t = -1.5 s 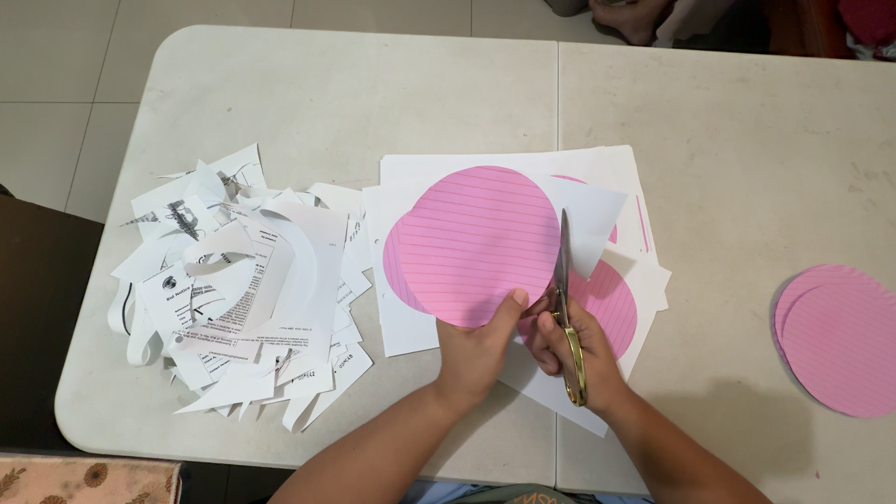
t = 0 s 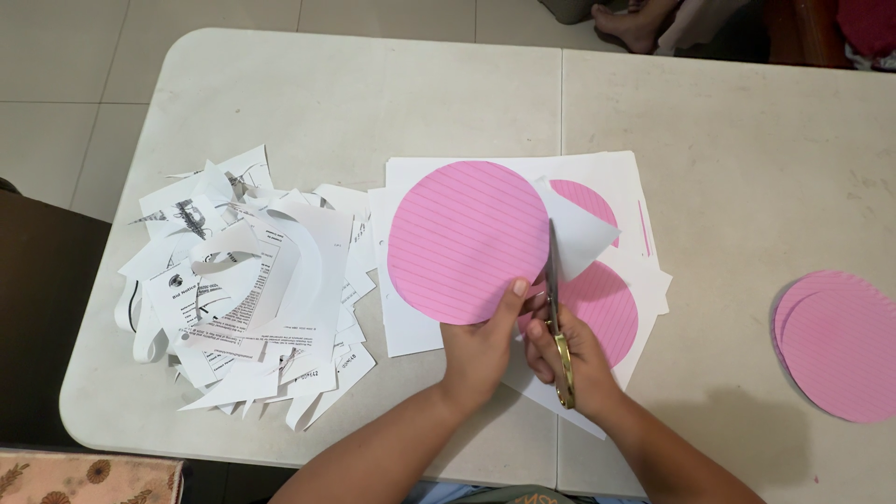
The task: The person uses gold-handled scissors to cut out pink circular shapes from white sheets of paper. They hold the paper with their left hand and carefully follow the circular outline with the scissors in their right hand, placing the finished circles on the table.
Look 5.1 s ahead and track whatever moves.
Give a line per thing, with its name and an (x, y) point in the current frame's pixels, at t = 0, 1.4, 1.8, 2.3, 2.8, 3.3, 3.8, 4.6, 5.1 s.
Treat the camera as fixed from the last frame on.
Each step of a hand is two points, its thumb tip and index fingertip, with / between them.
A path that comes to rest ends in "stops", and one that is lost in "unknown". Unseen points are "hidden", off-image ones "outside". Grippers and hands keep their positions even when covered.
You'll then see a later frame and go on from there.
curved white paper offcut: (580, 235) (587, 260) (587, 263) (588, 266) (576, 276) (574, 279) (578, 282) (563, 287) (562, 295)
left hand: (519, 286)/(522, 275) (524, 293)/(522, 282) (523, 291)/(521, 277) (525, 295)/(524, 284) (519, 285)/(520, 273) (522, 288)/(520, 272) (525, 290)/(522, 278) (513, 285)/(509, 267) (509, 286)/(501, 266)
right hand: (532, 321)/(523, 325) (548, 316)/(535, 318) (547, 312)/(529, 320) (548, 311)/(537, 323) (539, 317)/(525, 322) (547, 315)/(530, 320) (545, 317)/(530, 323) (542, 315)/(529, 326) (533, 316)/(536, 333)

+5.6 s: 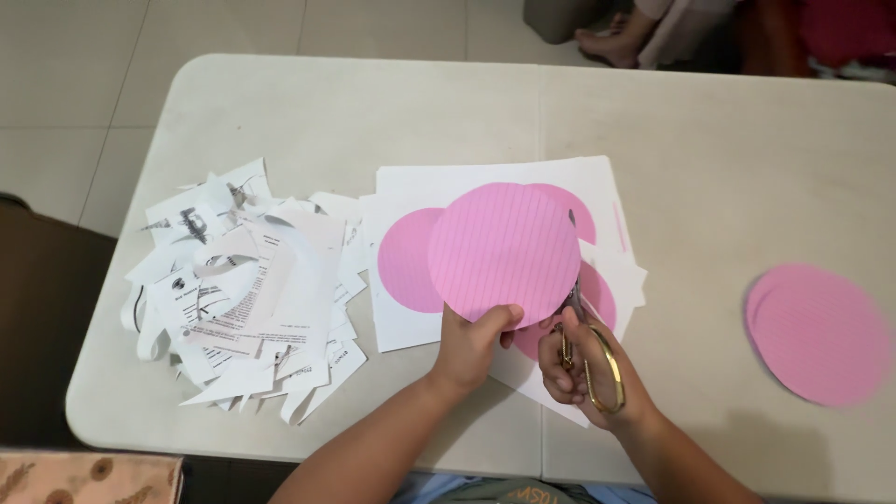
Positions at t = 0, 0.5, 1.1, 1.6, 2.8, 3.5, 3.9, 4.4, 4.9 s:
gold-handled scissors: (581, 319) (654, 373) (739, 379) (707, 383) (428, 379) (448, 352) (537, 344) (560, 346) (583, 341)
pink lined paper circle: (504, 255) (576, 285) (692, 271) (793, 320) stops
curved white paper offcut: (550, 264) (587, 239) (587, 239) (587, 239) (318, 333) (235, 305) stops
white sheet with one pink circle: (567, 314) (567, 314) (567, 314) (567, 314) (567, 314) (567, 314) (567, 314) (519, 329) (554, 328)
left hand: (513, 308)/(512, 299) (573, 316)/(575, 333) (683, 307)/(643, 237) (654, 309)/(671, 280) (327, 350)/(263, 304) (413, 331)/(402, 283) (515, 338)/(513, 233) (519, 330)/(542, 242) (555, 337)/(563, 234)
right hand: (576, 312)/(552, 337) (636, 343)/(638, 384) (711, 373)/(704, 362) (676, 383)/(673, 378) (418, 416)/(421, 398) (435, 363)/(429, 352) (526, 345)/(508, 340) (550, 349)/(530, 345) (567, 347)/(556, 341)

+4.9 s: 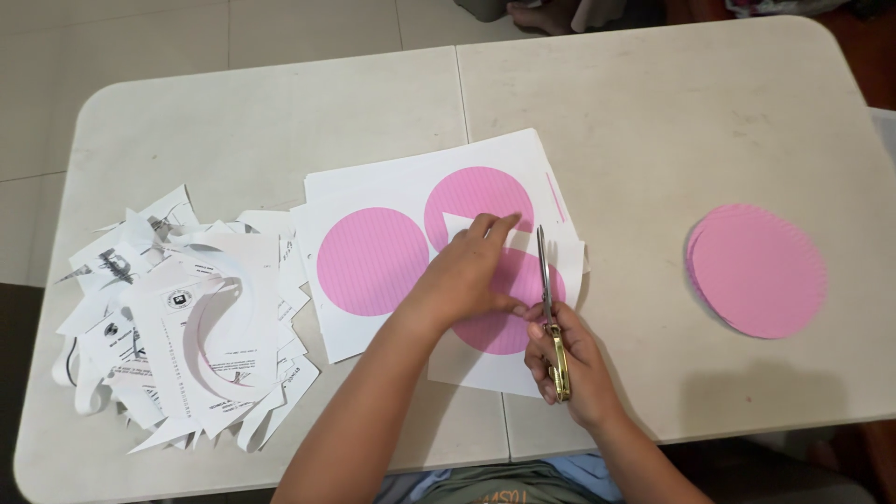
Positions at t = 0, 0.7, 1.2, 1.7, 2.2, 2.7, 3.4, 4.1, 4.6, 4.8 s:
gold-handled scissors: (550, 316) (561, 312) (525, 285) (486, 242) (483, 245) (478, 277) (493, 256) (493, 254) (498, 249) (498, 249)
white sheet with one pink circle: (504, 302) (486, 291) (441, 288) (443, 295) (398, 210) (353, 159) (394, 176) (403, 182) stops
left hand: (521, 316)/(517, 215) (535, 270)/(560, 270) (419, 224)/(408, 203) (430, 302)/(434, 272) (376, 246)/(389, 223) (362, 219)/(345, 194) (418, 248)/(400, 226) (424, 250)/(405, 230) stops
right hand: (535, 324)/(525, 320) (531, 329)/(541, 319) (498, 306)/(509, 292) (472, 258)/(467, 245) (474, 247)/(452, 251) (466, 278)/(453, 297) (480, 264)/(469, 281) (480, 262)/(463, 264) (487, 256)/(470, 270) (486, 258)/(471, 268)

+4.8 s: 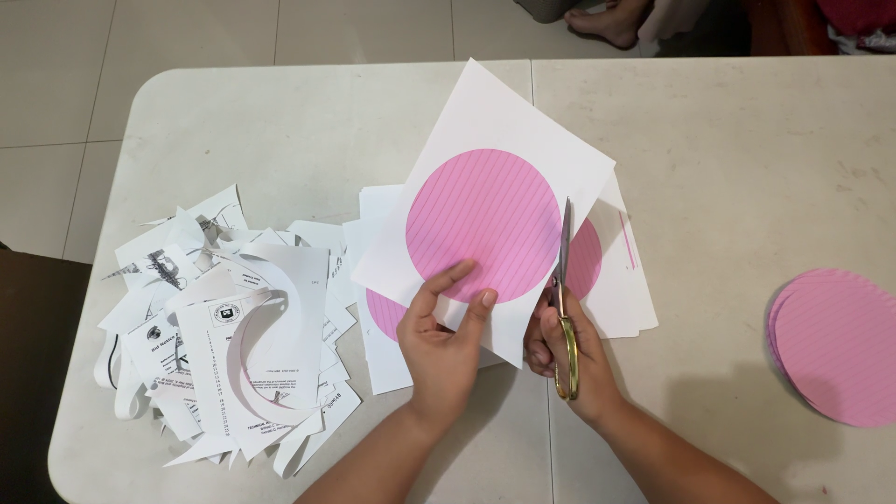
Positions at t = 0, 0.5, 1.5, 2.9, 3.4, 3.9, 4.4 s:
gold-handled scissors: (564, 300) (567, 297) (567, 291) (540, 314) (539, 314) (541, 313) (553, 308)
left hand: (490, 293)/(472, 267) (492, 294)/(472, 266) (490, 288)/(475, 261) (478, 278)/(454, 251) (480, 278)/(459, 257) (479, 278)/(454, 260) (479, 280)/(456, 250)
right hand: (551, 309)/(530, 314) (556, 305)/(529, 307) (554, 299)/(539, 314) (525, 318)/(519, 332) (524, 317)/(519, 333) (526, 318)/(519, 334) (539, 314)/(526, 320)

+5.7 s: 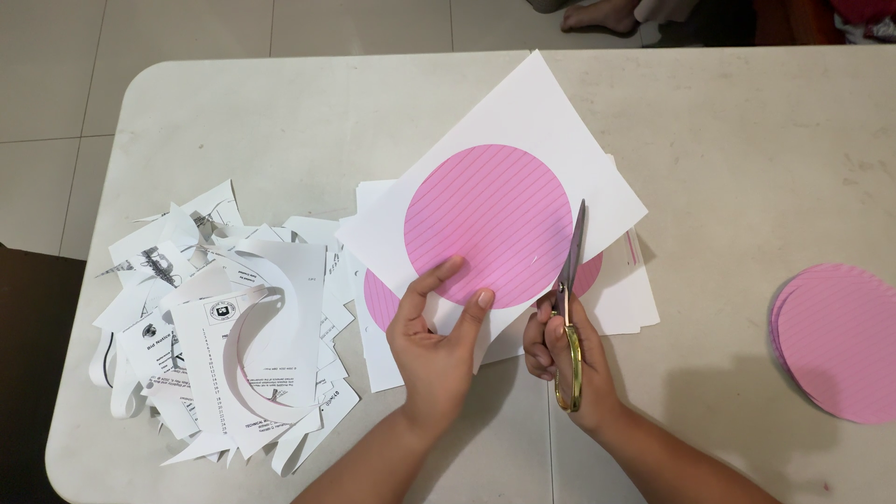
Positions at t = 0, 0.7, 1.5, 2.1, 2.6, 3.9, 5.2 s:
gold-handled scissors: (568, 305) (565, 303) (567, 297) (562, 290) (570, 316) (542, 389) (543, 396)
white sheet with one pink circle: (489, 225) (483, 220) (481, 220) (501, 234) (508, 233) (452, 326) (448, 335)
left hand: (486, 293)/(457, 262) (478, 285)/(454, 256) (473, 284)/(448, 253) (525, 313)/(517, 354) (515, 303)/(563, 337) (505, 382)/(510, 405) (503, 393)/(498, 382)
right hand: (560, 314)/(541, 320) (553, 313)/(541, 326) (552, 305)/(543, 321) (549, 296)/(539, 314) (562, 325)/(542, 343) (527, 407)/(505, 386) (531, 412)/(513, 402)

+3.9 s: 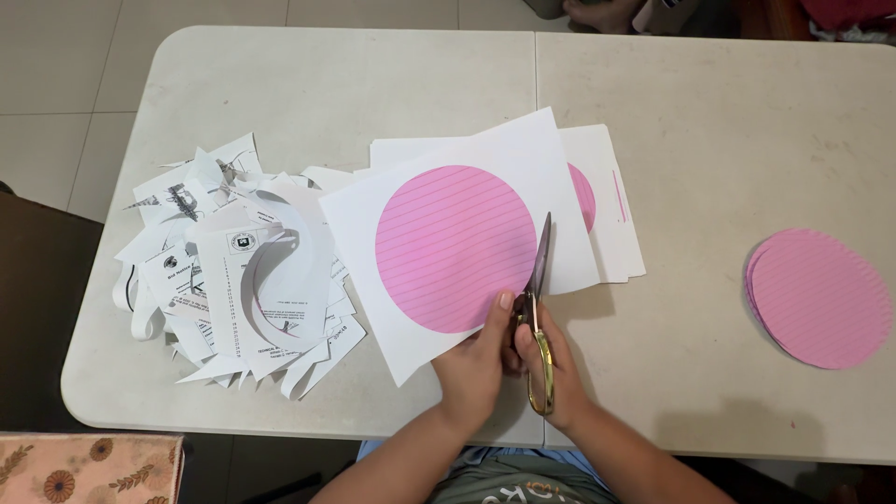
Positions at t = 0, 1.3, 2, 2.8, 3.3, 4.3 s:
white sheet with one pink circle: (456, 248) (452, 257) (446, 262) (451, 266) (457, 272) (462, 270)
left hand: (503, 298)/(507, 320) (501, 308)/(497, 301) (496, 300)/(497, 294) (499, 304)/(504, 309) (507, 316)/(507, 315) (510, 314)/(506, 301)
right hand: (522, 326)/(502, 316) (525, 329)/(508, 327) (508, 341)/(501, 341) (521, 342)/(497, 325) (525, 344)/(509, 328) (531, 340)/(514, 335)

